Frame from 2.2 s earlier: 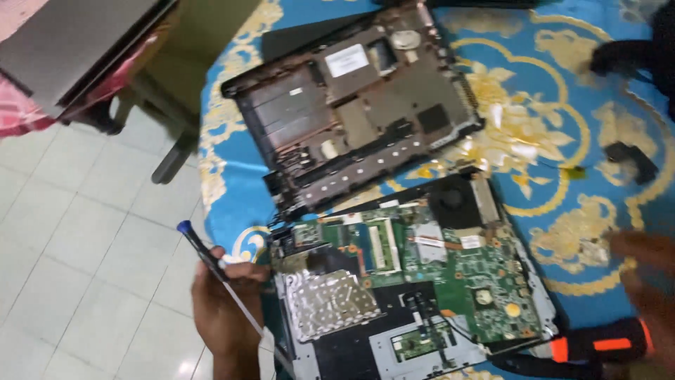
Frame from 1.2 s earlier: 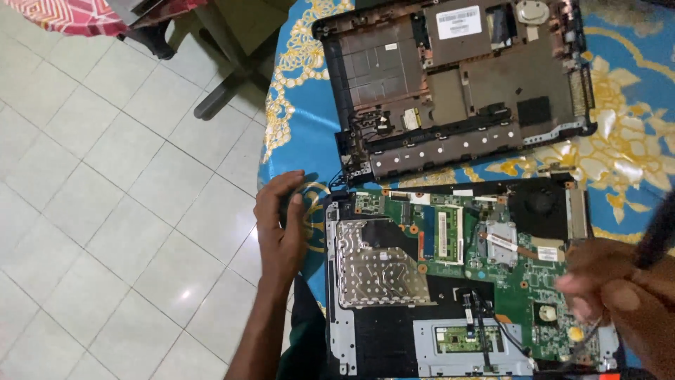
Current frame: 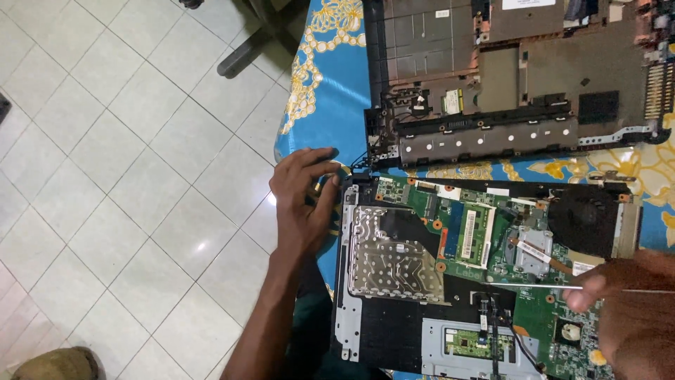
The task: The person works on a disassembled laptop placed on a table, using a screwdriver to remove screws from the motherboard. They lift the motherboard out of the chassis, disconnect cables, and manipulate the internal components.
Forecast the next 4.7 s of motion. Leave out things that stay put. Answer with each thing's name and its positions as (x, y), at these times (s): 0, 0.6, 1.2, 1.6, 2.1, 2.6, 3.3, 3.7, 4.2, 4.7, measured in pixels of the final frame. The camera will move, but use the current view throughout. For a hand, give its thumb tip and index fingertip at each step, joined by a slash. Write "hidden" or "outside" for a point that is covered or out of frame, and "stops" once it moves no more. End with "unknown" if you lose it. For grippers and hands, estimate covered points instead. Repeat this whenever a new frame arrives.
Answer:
black screwdriver with blue cap: (622, 290) (655, 258) outside (667, 276) outside outside outside outside outside outside
left hand: (336, 178)/(336, 166) (329, 179)/(335, 165) (375, 206)/(361, 139) (399, 216)/(405, 172) (419, 211)/(431, 176) (423, 211)/(431, 184) (551, 237)/(574, 217) (536, 236)/(543, 228) (548, 228)/(533, 230) (543, 226)/(528, 230)
right hand: (634, 252)/(580, 293) outside/(644, 242) outside (649, 265)/(640, 239) (668, 263)/(648, 229) outside/(655, 229) outside outside outside outside

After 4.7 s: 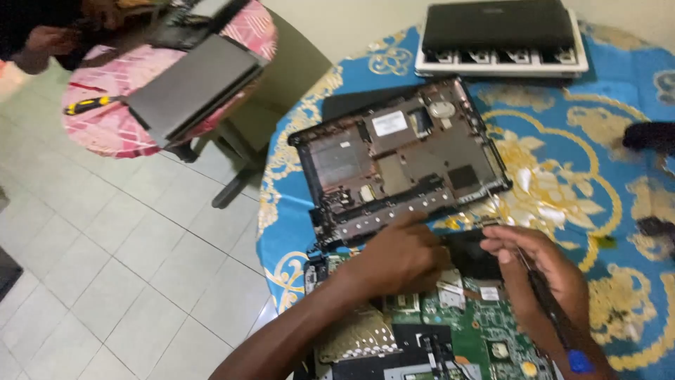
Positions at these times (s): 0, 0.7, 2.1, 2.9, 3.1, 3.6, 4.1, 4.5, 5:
black screwdriver with blue cap: (533, 274) (530, 272) outside outside outside (570, 353) (577, 330) (591, 333) (609, 347)
green laptop motherboard with fan: (452, 298) (452, 298) (452, 298) (451, 298) (445, 297) (448, 292) (462, 290) (469, 289) (479, 288)
left hand: (438, 265)/(431, 271) (437, 278)/(427, 275) (454, 273)/(456, 231) (474, 252)/(459, 244) (474, 245)/(457, 242) (468, 232)/(462, 232) (469, 228)/(470, 231) (462, 231)/(471, 234) (439, 335)/(439, 227)
right hand: (502, 250)/(492, 229) (500, 250)/(490, 226) (563, 361)/(567, 321) (569, 370)/(557, 322) (558, 366)/(553, 316) (536, 332)/(549, 289) (545, 309)/(554, 276) (558, 311)/(562, 278) (573, 315)/(576, 282)

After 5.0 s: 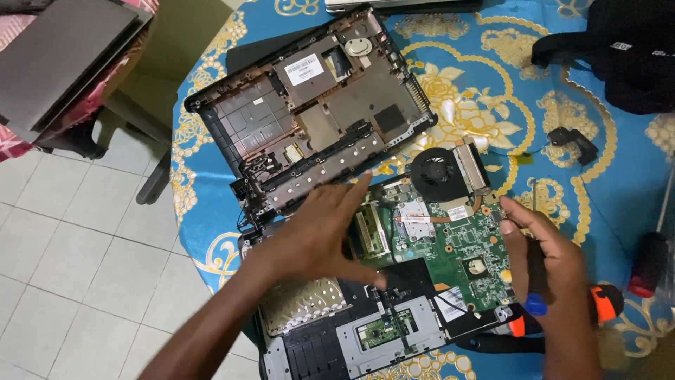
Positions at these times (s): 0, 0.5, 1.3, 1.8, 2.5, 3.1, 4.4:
black screwdriver with blue cap: (535, 253) (589, 233) (561, 194) (523, 200) (516, 201) (483, 202) (460, 198)
green laptop motherboard with fan: (418, 227) (422, 211) (397, 144) (400, 138) (380, 152) (358, 145) (350, 142)
left hand: (386, 281)/(372, 173) (390, 260)/(371, 163) (349, 165)/(365, 181) (347, 158)/(362, 185) (333, 176)/(359, 202) (306, 170)/(341, 190) (291, 157)/(302, 168)
right hand: (503, 232)/(503, 200) (534, 205)/(517, 178) (536, 163)/(515, 136) (486, 185)/(481, 158) (488, 183)/(480, 155) (466, 195)/(459, 171) (440, 186)/(436, 161)

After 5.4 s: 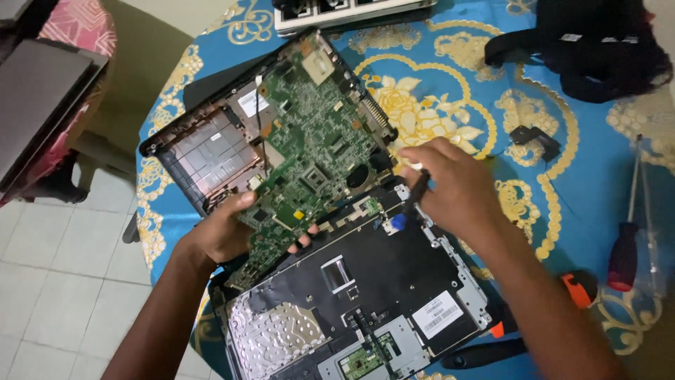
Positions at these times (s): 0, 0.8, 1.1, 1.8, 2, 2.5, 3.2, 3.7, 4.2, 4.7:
black screwdriver with blue cap: (420, 185) (390, 200) (408, 194) (431, 182) (431, 184) (437, 188) (464, 193) (498, 199) (479, 203) (456, 213)
green laptop motherboard with fan: (306, 166) (308, 170) (308, 171) (302, 167) (294, 167) (200, 173) (272, 285) (330, 334) (337, 329) (337, 329)
left hand: (244, 192)/(285, 205) (249, 204)/(297, 217) (250, 207)/(298, 217) (250, 217)/(305, 212) (239, 223)/(302, 203) (144, 280)/(214, 233) (234, 377)/(253, 297) (285, 368)/(282, 321) outside/(288, 306) outside/(290, 304)
right hand: (402, 174)/(400, 154) (380, 183)/(381, 184) (393, 184)/(396, 178) (418, 184)/(419, 165) (420, 187)/(416, 164) (443, 197)/(424, 182) (423, 187)/(415, 174) (450, 196)/(438, 180) (441, 206)/(427, 185) (416, 221)/(407, 199)

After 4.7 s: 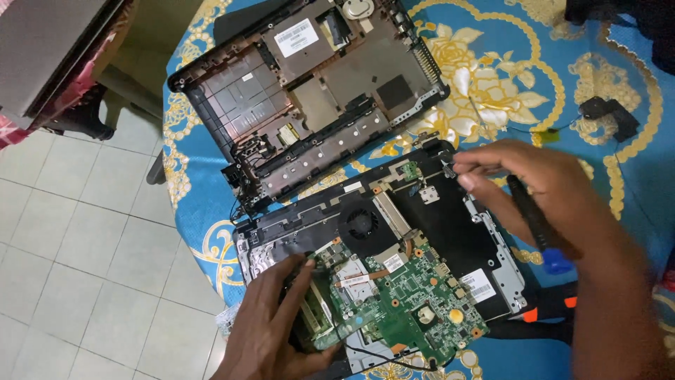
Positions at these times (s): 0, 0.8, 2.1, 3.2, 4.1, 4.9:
black screwdriver with blue cap: (513, 182) (438, 220) (398, 278) (403, 272) (590, 301) outside
green laptop motherboard with fan: (359, 288) (363, 289) (371, 290) (373, 292) (365, 291) (358, 290)
left hand: (346, 347)/(313, 258) (344, 349)/(316, 260) (343, 348)/(310, 257) (342, 348)/(308, 259) (343, 351)/(310, 259) (339, 371)/(305, 264)
right hand: (463, 186)/(455, 162) (416, 229)/(402, 206) (373, 295)/(385, 292) (408, 271)/(396, 288) (590, 314)/(518, 250) outside

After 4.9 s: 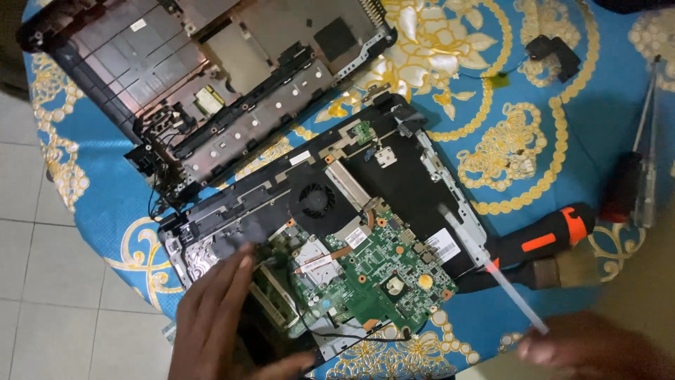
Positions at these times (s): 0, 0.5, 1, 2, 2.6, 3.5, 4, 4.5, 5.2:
black screwdriver with blue cap: (540, 325) hidden hidden (248, 303) (253, 303) (258, 300) (264, 301) stops
right hand: (542, 379)/(519, 351) outside (433, 302)/(427, 273) (427, 287)/(428, 287) (431, 293)/(420, 274) (433, 302)/(428, 285) (427, 291)/(431, 287) (442, 304)/(430, 289) (441, 281)/(440, 291)

